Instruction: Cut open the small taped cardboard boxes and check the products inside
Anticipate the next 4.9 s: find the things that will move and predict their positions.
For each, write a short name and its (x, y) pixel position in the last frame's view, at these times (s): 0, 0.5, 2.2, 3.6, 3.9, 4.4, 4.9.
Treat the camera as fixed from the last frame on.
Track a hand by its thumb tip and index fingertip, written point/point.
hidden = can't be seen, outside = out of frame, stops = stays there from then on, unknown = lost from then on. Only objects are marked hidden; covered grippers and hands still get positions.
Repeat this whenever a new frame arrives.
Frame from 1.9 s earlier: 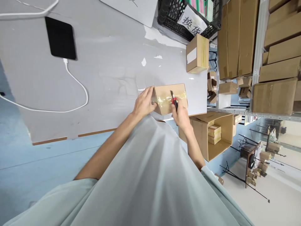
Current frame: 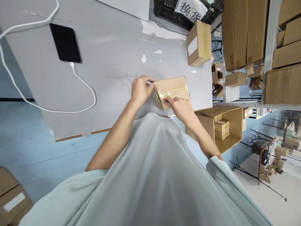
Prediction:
red and black utility knife: (166, 100) (182, 101) (190, 101) (188, 98) (191, 102) (189, 97) hidden
left hand: (155, 84)/(156, 83) (161, 91)/(157, 84) (184, 97)/(185, 91) (181, 97)/(183, 92) (180, 97)/(182, 92) (160, 94)/(156, 86) (159, 100)/(158, 91)
right hand: (170, 103)/(167, 100) (181, 102)/(180, 99) (191, 107)/(189, 100) (189, 102)/(186, 99) (192, 106)/(191, 99) (190, 98)/(192, 95) (181, 94)/(181, 86)

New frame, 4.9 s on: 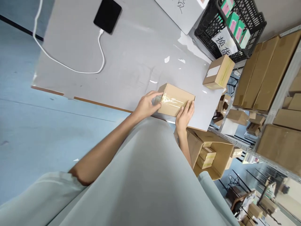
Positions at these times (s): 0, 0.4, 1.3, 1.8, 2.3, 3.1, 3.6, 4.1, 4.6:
small taped cardboard box: (175, 101) (175, 101) (164, 98) (158, 95) (160, 93) (157, 95) stops
red and black utility knife: hidden hidden hidden (187, 117) (186, 113) (186, 108) (182, 107) (188, 108) hidden
left hand: (160, 103)/(164, 94) (160, 102)/(164, 92) (153, 101)/(161, 92) (157, 102)/(159, 94) (166, 111)/(168, 101) (166, 113)/(169, 99) (170, 114)/(171, 100) (166, 113)/(170, 100) (166, 113)/(170, 101)
right hand: (183, 107)/(188, 100) (184, 108)/(189, 100) (178, 103)/(184, 96) (177, 102)/(175, 100) (184, 116)/(186, 114) (183, 108)/(181, 104) (181, 107)/(179, 105) (186, 108)/(184, 107) unknown

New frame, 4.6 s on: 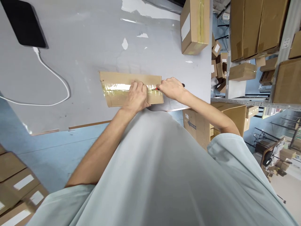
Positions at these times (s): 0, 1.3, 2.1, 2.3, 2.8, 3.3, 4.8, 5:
small taped cardboard box: (132, 90) (137, 91) (144, 91) (143, 90) (144, 90) (145, 92) (134, 85) (134, 84)
red and black utility knife: hidden (164, 92) (165, 87) (165, 87) (170, 64) (183, 81) (185, 94) (185, 94)
green and pink product box: hidden hidden hidden (148, 95) (148, 95) (148, 95) (148, 90) (151, 90)
left hand: (152, 103)/(150, 89) (153, 105)/(153, 92) (155, 102)/(159, 95) (155, 102)/(157, 102) (144, 113)/(149, 116) (133, 111)/(135, 110) (142, 93)/(146, 92) (145, 93)/(150, 87)

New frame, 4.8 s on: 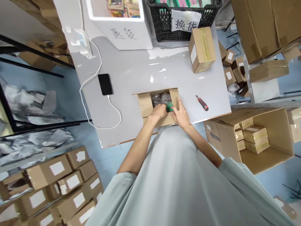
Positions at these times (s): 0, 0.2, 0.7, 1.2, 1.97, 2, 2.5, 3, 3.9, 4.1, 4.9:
green and pink product box: (169, 107) (171, 107) (171, 109) (169, 107) (142, 107) (142, 108) (133, 114) (128, 123) (104, 117) (118, 117) (159, 89)
left hand: (165, 111)/(167, 110) (166, 110)/(170, 105) (168, 107)/(172, 107) (168, 108)/(172, 103) (119, 105)/(116, 104) (118, 105)/(117, 106) (110, 120)/(115, 113) (122, 125)/(133, 122) (116, 137)/(106, 121) (144, 136)/(116, 128) (160, 119)/(131, 106)
right hand: (173, 112)/(171, 108) (177, 112)/(175, 106) (176, 112)/(178, 106) (177, 111)/(178, 106) (165, 121)/(169, 100) (163, 121)/(167, 100) (153, 105)/(159, 94) (120, 128)/(133, 109) (95, 109)/(118, 72) (109, 116)/(139, 67) (177, 81)/(178, 45)

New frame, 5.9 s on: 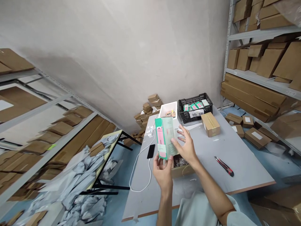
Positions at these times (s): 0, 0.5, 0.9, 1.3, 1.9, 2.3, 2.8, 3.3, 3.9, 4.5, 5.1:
green and pink product box: (166, 137) (169, 139) (161, 139) (169, 138) (165, 139) (169, 138) (169, 137) (157, 140) (162, 140) (174, 131) (190, 135)
left hand: (170, 154)/(160, 152) (167, 158)/(165, 152) (167, 157)/(155, 155) (169, 161)/(160, 154) (170, 160)/(156, 156) (168, 158)/(167, 151) (173, 159)/(160, 152) (163, 160)/(154, 156) (154, 161)/(160, 154) (178, 148)/(174, 146) (185, 143)/(185, 145)
right hand: (171, 140)/(177, 125) (171, 141)/(178, 125) (164, 147)/(172, 130) (170, 144)/(176, 128) (164, 149)/(172, 130) (170, 146)/(173, 129) (169, 146)/(175, 129) (163, 151)/(169, 132) (164, 151)/(167, 133) (178, 146)/(184, 129) (191, 150)/(195, 139)

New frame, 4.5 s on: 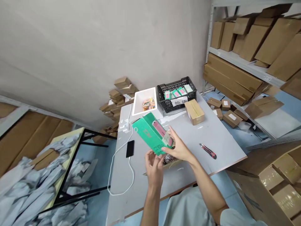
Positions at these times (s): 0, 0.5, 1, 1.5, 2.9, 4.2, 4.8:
small taped cardboard box: (168, 162) (168, 162) (168, 162) (168, 162) outside hidden hidden
green and pink product box: (152, 134) (174, 133) (177, 117) (182, 77) hidden hidden hidden
left hand: (160, 153)/(154, 150) (168, 143)/(169, 144) (177, 128)/(175, 127) (182, 107)/(180, 107) outside unknown
right hand: (159, 151)/(165, 127) (175, 149)/(179, 135) (181, 126)/(180, 123) unknown

